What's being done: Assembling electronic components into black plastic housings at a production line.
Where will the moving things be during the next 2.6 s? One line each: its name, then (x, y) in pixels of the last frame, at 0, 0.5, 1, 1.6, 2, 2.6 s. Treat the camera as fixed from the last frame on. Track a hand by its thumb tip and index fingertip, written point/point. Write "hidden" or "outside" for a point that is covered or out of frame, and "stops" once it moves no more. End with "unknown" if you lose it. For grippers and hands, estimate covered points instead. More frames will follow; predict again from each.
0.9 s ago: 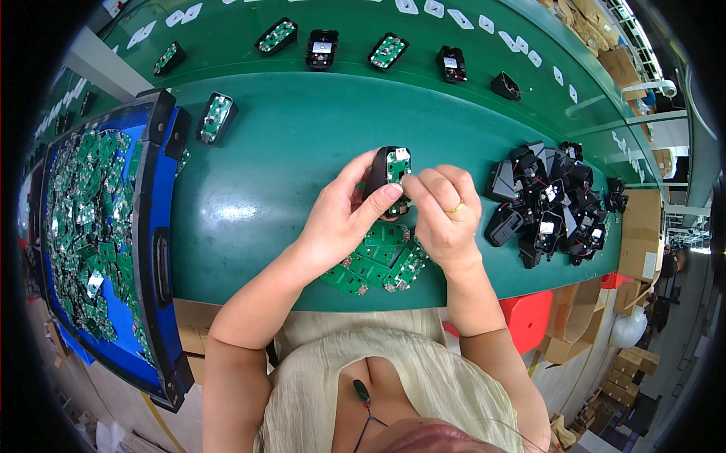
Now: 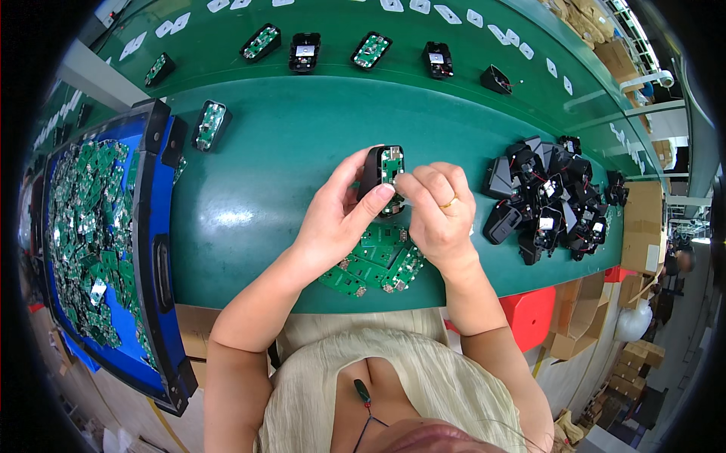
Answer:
black housing with green circuit board: (386, 179) (365, 176) (369, 176) (458, 73) (450, 67) (450, 67)
black housing with white label: (304, 52) (304, 52) (304, 52) (304, 52) (304, 52) (323, 149)
left hand: (391, 187)/(382, 150) (368, 168)/(367, 154) (374, 175)/(364, 152) (381, 179)/(359, 132) (372, 177)/(359, 137) (343, 149)/(317, 101)
right hand: (409, 195)/(405, 175) (383, 194)/(387, 160) (381, 190)/(378, 150) (467, 64)/(453, 63) (315, 39)/(323, 22) (341, 142)/(318, 122)

